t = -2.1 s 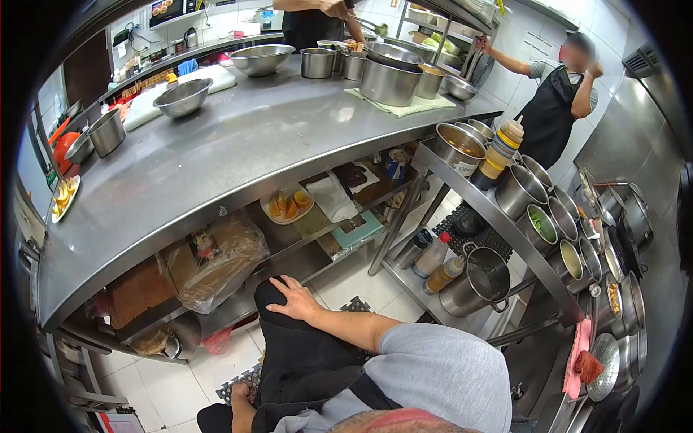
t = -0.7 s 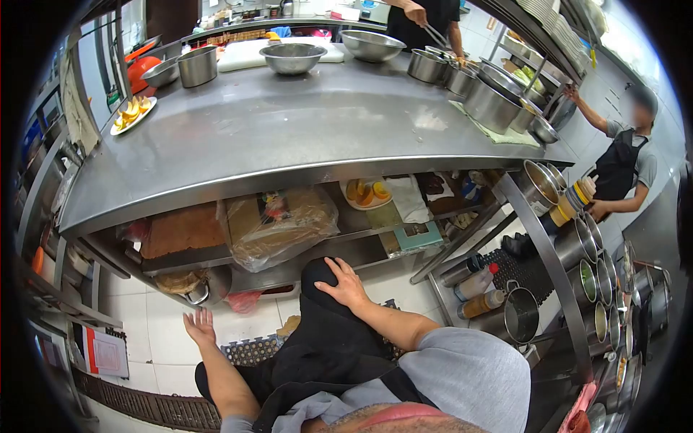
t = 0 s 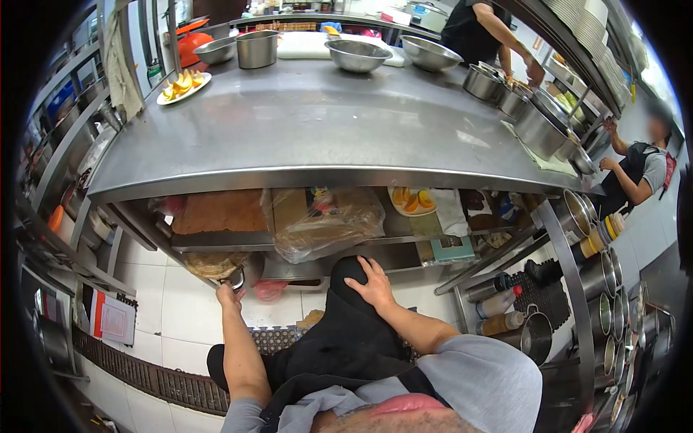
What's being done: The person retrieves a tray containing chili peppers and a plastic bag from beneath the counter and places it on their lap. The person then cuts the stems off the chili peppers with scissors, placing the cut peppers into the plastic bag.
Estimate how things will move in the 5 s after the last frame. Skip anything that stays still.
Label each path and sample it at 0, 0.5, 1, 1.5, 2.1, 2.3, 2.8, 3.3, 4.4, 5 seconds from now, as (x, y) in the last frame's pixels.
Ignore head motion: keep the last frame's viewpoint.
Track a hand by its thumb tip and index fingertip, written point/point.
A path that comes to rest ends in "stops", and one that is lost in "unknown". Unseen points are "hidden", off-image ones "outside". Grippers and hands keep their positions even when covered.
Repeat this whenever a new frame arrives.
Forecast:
steel pot with plastic-wrapped lid: (220, 266) (226, 285) (215, 340) (200, 340) (182, 340) stops
white plastic tray of chili peppers: (295, 285) (295, 285) (295, 285) (295, 285) (295, 285) (295, 285) (287, 288) (276, 300) (266, 326) (267, 331)
pink plastic bag of cut chilies: (269, 290) (269, 290) (269, 290) (269, 290) (269, 290) (269, 290) (269, 290) (268, 304) (261, 334) (264, 340)
left hand: (228, 279)/(225, 274) (242, 325)/(231, 310) (242, 366)/(230, 359) (220, 357)/(215, 353) (225, 371)/(231, 368) (249, 327)/(254, 329) (247, 282)/(245, 280) (262, 329)/(258, 328) (250, 359)/(244, 362) (236, 360)/(233, 360)
right hand: (348, 281)/(361, 257) (343, 282)/(354, 259) (320, 300)/(323, 277) (337, 320)/(331, 304) (324, 312)/(316, 296) (324, 307)/(317, 292) (329, 301)/(327, 285) (332, 297)/(329, 281) (294, 299)/(297, 291) (309, 308)/(317, 302)

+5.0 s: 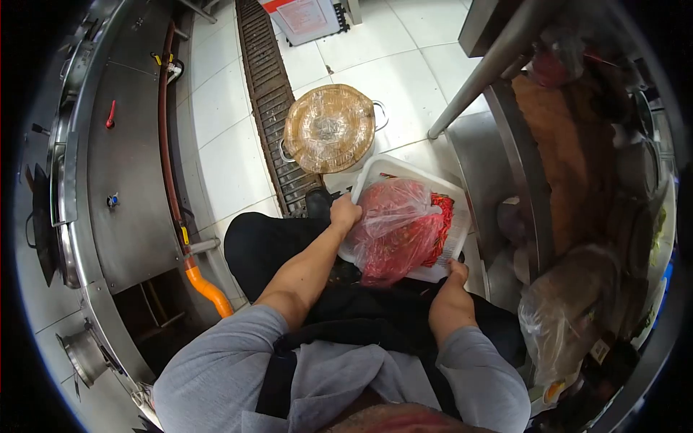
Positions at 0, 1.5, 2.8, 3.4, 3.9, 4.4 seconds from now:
white plastic tray of chili peppers: (405, 219) (334, 118) (310, 119) (320, 122) (338, 119) (338, 119)
pink plastic bag of cut chilies: (395, 229) (313, 136) (296, 122) (304, 126) (319, 127) (319, 127)
pink-handled scissors: hidden (354, 114) (323, 104) (385, 144) (426, 146) (449, 153)
left hand: (355, 206)/(352, 198) (269, 127)/(270, 122) (261, 89)/(264, 84) (256, 98)/(253, 87) (319, 183)/(325, 188) (297, 156)/(303, 151)
right hand: (445, 263)/(453, 267) (415, 147)/(426, 155) (331, 106)/(334, 101) (373, 160)/(384, 145) (415, 163)/(425, 144) (428, 156)/(455, 144)

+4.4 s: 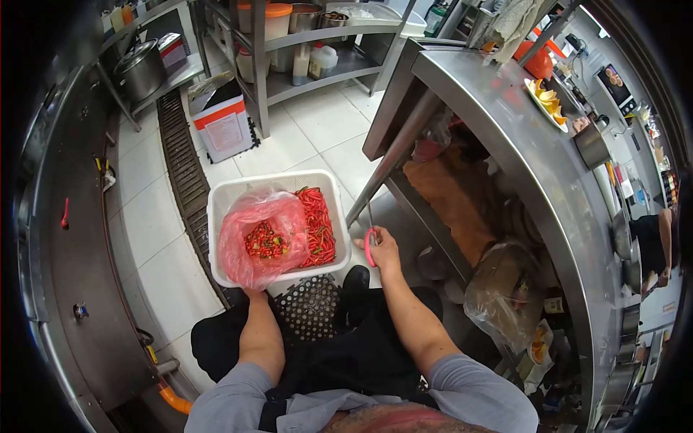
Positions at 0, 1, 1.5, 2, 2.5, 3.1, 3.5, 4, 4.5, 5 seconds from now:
white plastic tray of chili peppers: (278, 227) (277, 223) (276, 232) (280, 238) (279, 239) stops
pink plastic bag of cut chilies: (263, 238) (254, 233) (257, 240) (263, 240) (260, 241) (246, 232) (253, 227) (255, 230) (249, 230) (249, 230)
pink-handled scissors: (370, 233) (352, 234) (354, 244) (356, 272) (354, 269) (326, 293) (301, 210) (338, 254) (359, 255) (339, 260)
red chili pepper: hidden hidden hidden hidden hidden hidden hidden hidden (303, 254) (268, 252)
left hand: (246, 266)/(248, 261) (267, 264)/(268, 261) (278, 277)/(277, 273) (266, 281)/(267, 277) (264, 274)/(247, 269) (228, 257)/(224, 247) (242, 218)/(237, 199) (243, 221)/(246, 214) (302, 265)/(302, 265) (264, 257)/(263, 250)
right hand: (357, 239)/(373, 225) (350, 234)/(351, 232) (344, 245)/(352, 239) (348, 273)/(355, 269) (348, 269)/(353, 266) (330, 294)/(335, 282) (301, 213)/(302, 206) (339, 265)/(340, 246) (351, 259)/(354, 248) (329, 261)/(332, 252)

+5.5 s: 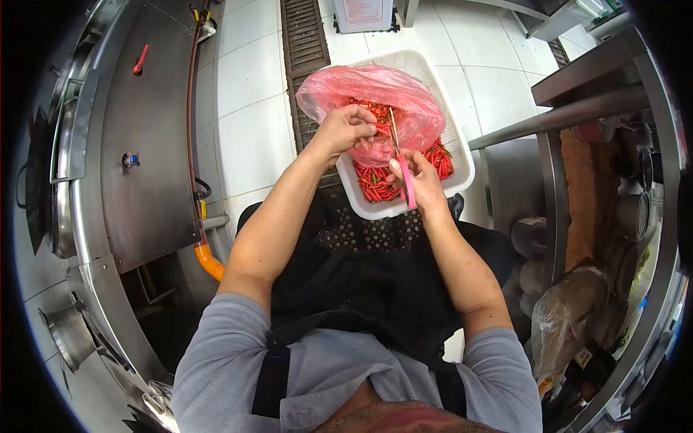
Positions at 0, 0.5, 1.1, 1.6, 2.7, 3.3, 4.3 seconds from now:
pink-handled scissors: (400, 157) (393, 162) (392, 158) (389, 159) (410, 145) (451, 133) (475, 183)
left hand: (376, 129)/(374, 122) (367, 137)/(366, 131) (377, 140)/(374, 134) (374, 139)/(372, 133) (358, 108)/(356, 97) (351, 65)/(351, 69) (404, 170)/(400, 165)
right hand: (389, 163)/(396, 154) (384, 164)/(389, 164) (383, 161)/(388, 159) (381, 160)/(388, 159) (398, 138)/(414, 130) (453, 128)/(461, 123) (466, 183)/(471, 178)

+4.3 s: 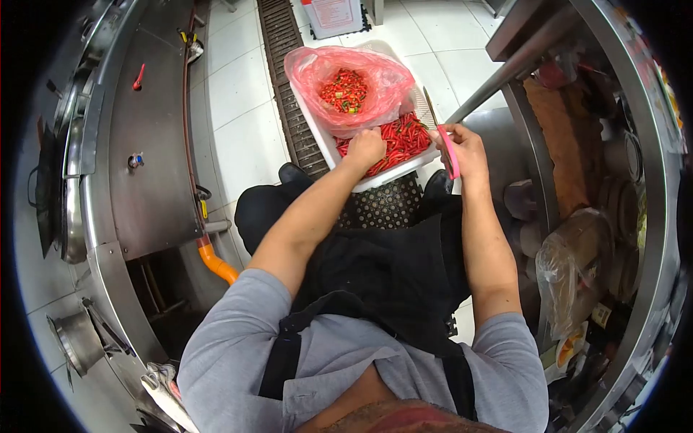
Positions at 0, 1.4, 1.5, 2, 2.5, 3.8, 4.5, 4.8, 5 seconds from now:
pink-handled scissors: (442, 134) (367, 113) (365, 114) (369, 121) (365, 119) (404, 112) (397, 113) (391, 116) (375, 122)
orange-red chili pepper: hidden hidden hidden hidden hidden hidden (378, 130) (354, 96) (354, 96)
left hand: (382, 143)/(378, 140) (342, 106)/(343, 104) (341, 104)/(338, 102) (350, 111)/(348, 108) (351, 109)/(349, 105) (372, 153)/(381, 146) (370, 140)/(373, 138) (348, 100)/(347, 93) (349, 102)/(346, 94)
right hand: (431, 134)/(438, 132) (356, 113)/(365, 117) (353, 116)/(364, 119) (357, 121)/(367, 126) (353, 120)/(363, 123) (390, 113)/(401, 110) (386, 116)/(396, 111) (380, 117)/(386, 115) (366, 125)/(373, 122)

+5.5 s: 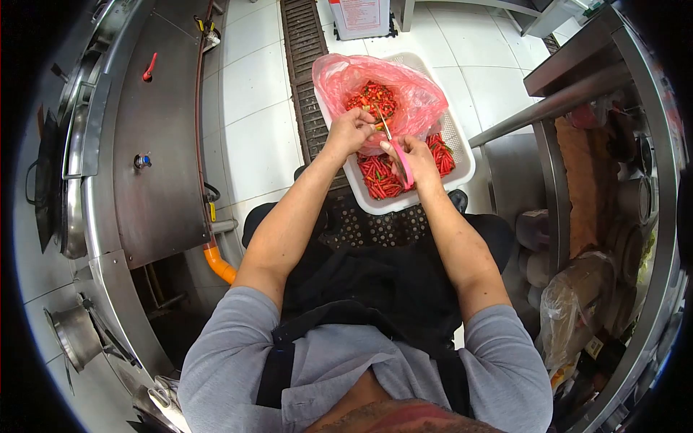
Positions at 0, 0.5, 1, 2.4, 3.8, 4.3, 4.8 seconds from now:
pink-handled scissors: (394, 145) (394, 144) (397, 149) (391, 150) (425, 150) stops
left hand: (373, 128)/(372, 123) (379, 128)/(378, 122) (380, 129)/(376, 123) (368, 124)/(368, 120) (394, 187)/(396, 178) (393, 182)/(395, 176) (392, 172)/(388, 173)
right hand: (383, 144)/(390, 146) (383, 147)/(390, 148) (385, 145)/(393, 148) (379, 150)/(389, 153) (416, 147)/(424, 145) stops

